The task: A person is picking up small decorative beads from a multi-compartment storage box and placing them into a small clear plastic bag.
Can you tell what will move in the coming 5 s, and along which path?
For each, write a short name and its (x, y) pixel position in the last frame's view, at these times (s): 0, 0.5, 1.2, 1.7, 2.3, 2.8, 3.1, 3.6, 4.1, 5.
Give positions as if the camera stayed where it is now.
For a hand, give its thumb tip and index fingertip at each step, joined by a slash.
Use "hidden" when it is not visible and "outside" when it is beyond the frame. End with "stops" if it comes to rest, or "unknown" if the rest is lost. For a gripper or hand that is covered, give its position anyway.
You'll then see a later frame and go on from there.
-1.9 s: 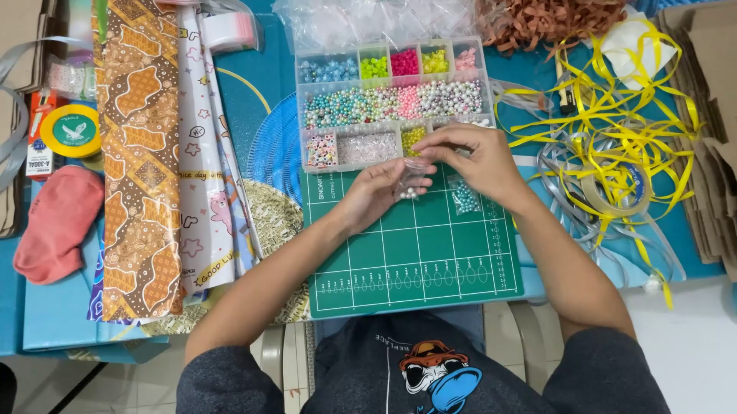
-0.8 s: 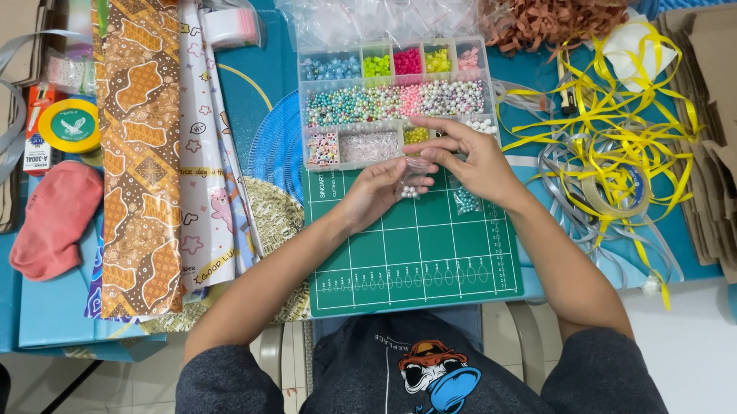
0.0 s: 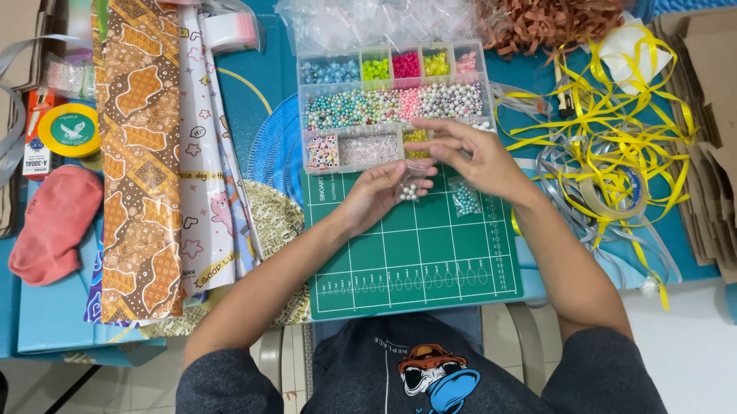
right hand: (431, 152)/(411, 124) (441, 98)/(434, 64) (437, 104)/(426, 83) (434, 122)/(437, 95) (420, 154)/(417, 128) (423, 155)/(419, 110) (423, 158)/(415, 117) (460, 99)/(449, 77) (448, 108)/(437, 94) (423, 152)/(422, 139)

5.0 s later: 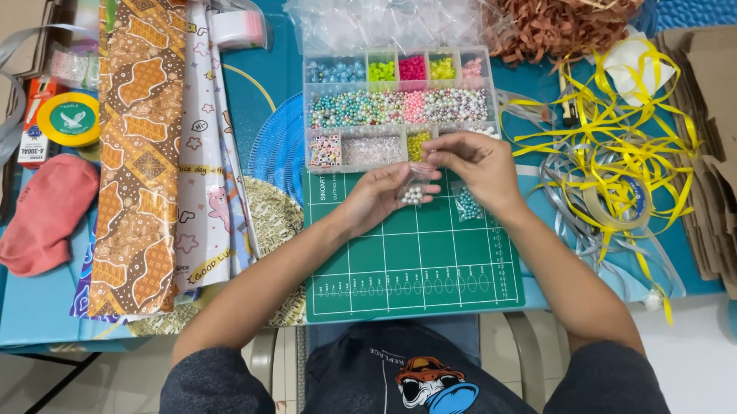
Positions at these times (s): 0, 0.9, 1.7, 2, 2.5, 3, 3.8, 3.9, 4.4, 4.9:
right hand: (428, 155)/(426, 142) (432, 161)/(416, 158) (426, 162)/(420, 129) (484, 107)/(479, 88) (458, 113)/(443, 97) (446, 106)/(439, 98) (470, 112)/(472, 98) (456, 137)/(455, 122) (425, 155)/(420, 144) (423, 157)/(413, 148)

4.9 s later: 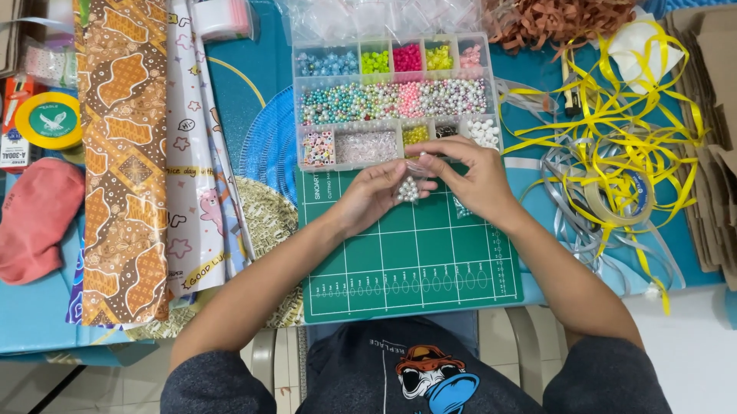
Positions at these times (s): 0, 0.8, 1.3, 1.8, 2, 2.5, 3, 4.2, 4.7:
small clear bag of white beads: (410, 183) (411, 184) (413, 182) (411, 183) (412, 184) (412, 183) (413, 182) (437, 180) (445, 206)
left hand: (405, 165)/(428, 166) (408, 168)/(433, 165) (408, 167)/(434, 165) (408, 168)/(433, 167) (407, 166)/(433, 166) (405, 163)/(431, 163) (407, 163)/(430, 165) (432, 196)/(438, 168) (423, 190)/(427, 170)
right hand: (420, 157)/(410, 148) (466, 99)/(454, 84) (468, 94)/(455, 81) (459, 105)/(451, 92) (455, 103)/(446, 90) (423, 147)/(424, 139) (423, 160)/(414, 151) (445, 168)/(453, 136) (444, 198)/(438, 177)

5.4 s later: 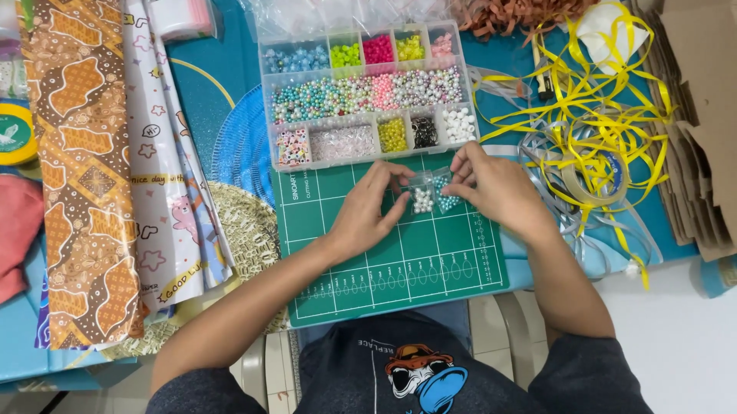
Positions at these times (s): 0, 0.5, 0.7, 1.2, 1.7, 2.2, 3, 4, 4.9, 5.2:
small clear bag of teal beads: (444, 192) (430, 183) (405, 187) (391, 190) (399, 191) (447, 194) (441, 200) (437, 205) stops
left hand: (405, 194)/(413, 176) (413, 190)/(412, 159) (403, 183)/(414, 159) (395, 175)/(409, 166) (399, 179)/(421, 173) (426, 229)/(422, 180) (427, 216)/(423, 192) (337, 10)/(318, 31) (388, 163)/(379, 162) (389, 172)/(378, 173)
right hand: (451, 193)/(456, 171) (441, 181)/(449, 148) (408, 187)/(406, 156) (405, 177)/(401, 158) (407, 177)/(406, 173) (448, 178)/(436, 171) (446, 185)/(445, 173) (433, 171)/(424, 172) (403, 169)/(417, 123) (397, 183)/(407, 145)

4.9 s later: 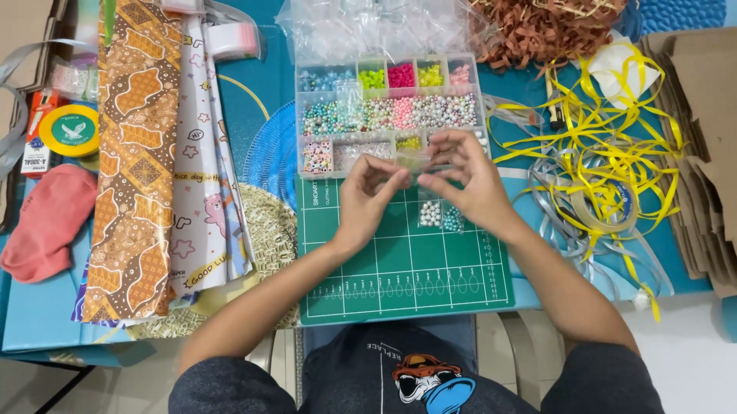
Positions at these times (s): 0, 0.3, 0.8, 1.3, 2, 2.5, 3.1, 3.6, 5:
small clear zip bag: (413, 164) (411, 172) (413, 191) (409, 189) (420, 189) (411, 185) (418, 188) (430, 178) (418, 202)
spare empty clear zip bag: (344, 89) (344, 89) (344, 89) (346, 55) hidden hidden hidden hidden hidden
left hand: (406, 173)/(397, 172) (407, 182)/(396, 182) (423, 194)/(414, 186) (415, 192)/(409, 184) (419, 191)/(418, 187) (414, 188)/(411, 181) (429, 199)/(428, 186) (420, 190)/(429, 196) (409, 187)/(431, 185)
right hand: (419, 180)/(435, 139) (413, 193)/(424, 159) (393, 103)/(396, 93) (360, 52)/(361, 37) (428, 170)/(424, 172) (412, 186)/(414, 180) (415, 183)/(414, 198) (433, 166)/(429, 185) (416, 192)/(424, 191)

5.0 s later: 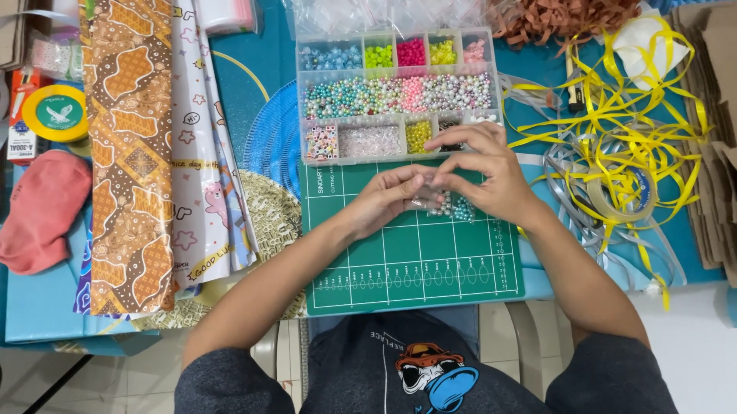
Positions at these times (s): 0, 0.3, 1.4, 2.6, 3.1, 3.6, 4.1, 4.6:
small clear zip bag: (430, 193) (428, 197) (417, 199) (410, 187) stops
left hand: (421, 177)/(443, 174) (424, 185)/(444, 178) (432, 191)/(442, 176) (403, 174)/(420, 169) (402, 176)/(419, 173) (403, 176)/(418, 172) (403, 175)/(416, 176) (399, 175)/(412, 178)
right hand: (428, 183)/(436, 181) (354, 141)/(349, 139) (316, 145)/(313, 142) (422, 167)/(412, 164) (420, 169)/(414, 156) (418, 172)/(414, 155) (418, 168)/(421, 150) (415, 169)/(415, 153)

